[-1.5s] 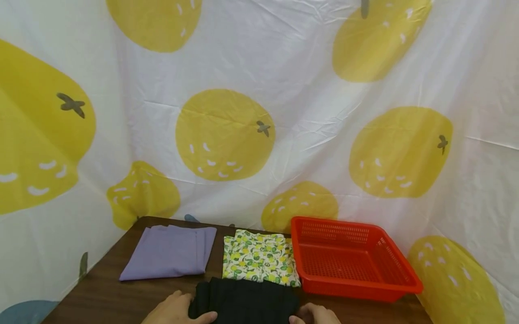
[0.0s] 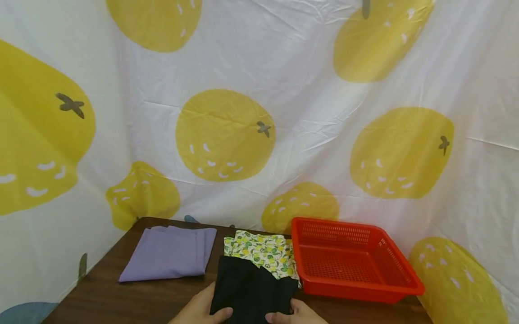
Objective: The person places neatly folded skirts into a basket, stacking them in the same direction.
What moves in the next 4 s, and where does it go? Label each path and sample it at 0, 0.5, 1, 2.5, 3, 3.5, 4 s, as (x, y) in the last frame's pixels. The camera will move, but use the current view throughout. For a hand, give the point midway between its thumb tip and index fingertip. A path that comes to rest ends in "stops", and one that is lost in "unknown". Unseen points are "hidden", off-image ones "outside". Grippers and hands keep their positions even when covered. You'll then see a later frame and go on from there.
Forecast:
folded black skirt: (254, 293) (258, 281) (280, 258) (339, 257) stops
left hand: (230, 280) (235, 261) (252, 238) (311, 239) (290, 238) (261, 251) (246, 267)
right hand: (267, 300) (269, 274) (292, 242) (351, 244) (333, 238) (298, 245) (266, 258)

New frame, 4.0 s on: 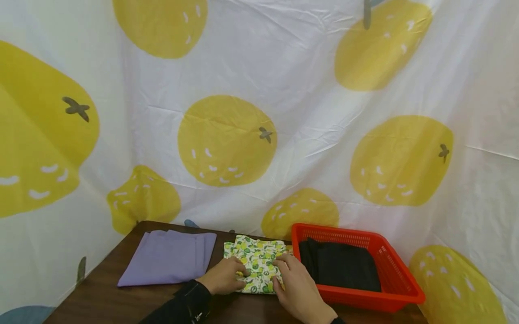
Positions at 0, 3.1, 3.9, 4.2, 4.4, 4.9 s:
folded lemon-print skirt: (258, 265) (254, 301) (256, 299) (254, 297) (252, 294) (258, 276)
left hand: (245, 273) (210, 310) (229, 307) (228, 301) (228, 294) (233, 265)
right hand: (266, 264) (292, 306) (267, 307) (263, 303) (262, 294) (269, 265)

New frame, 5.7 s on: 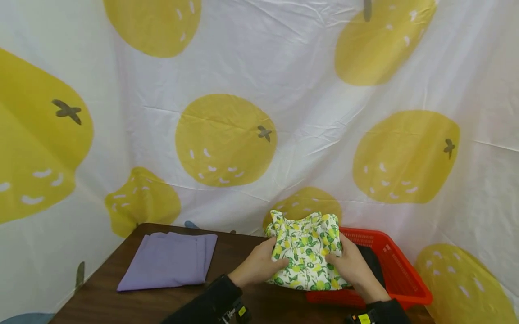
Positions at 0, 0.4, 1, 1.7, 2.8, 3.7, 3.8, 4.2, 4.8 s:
folded lemon-print skirt: (307, 252) (330, 249) (345, 257) (341, 264) stops
folded purple skirt: (170, 260) (170, 260) (170, 260) (170, 260) (170, 260) (188, 268) (191, 270) (205, 278) (222, 286)
left hand: (281, 241) (303, 241) (316, 248) (275, 251) (182, 253) (182, 265) (185, 266) (197, 274) (213, 284)
right hand: (317, 236) (339, 233) (356, 242) (337, 247) (273, 253) (217, 275) (215, 278) (219, 289) (240, 296)

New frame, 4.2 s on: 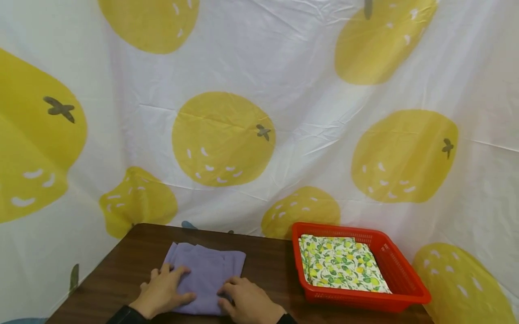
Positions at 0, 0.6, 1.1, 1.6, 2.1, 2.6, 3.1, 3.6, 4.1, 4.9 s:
folded purple skirt: (203, 279) (220, 288) (239, 295) (253, 301) (252, 302) (252, 302) (252, 300) (252, 300) (249, 297) (259, 268)
left hand: (195, 275) (211, 285) (224, 298) (234, 304) (221, 293) (215, 297) (224, 299) (232, 299) (231, 288) (234, 251)
right hand: (217, 290) (239, 297) (260, 307) (278, 312) (285, 299) (288, 300) (281, 300) (266, 294) (264, 283) (275, 246)

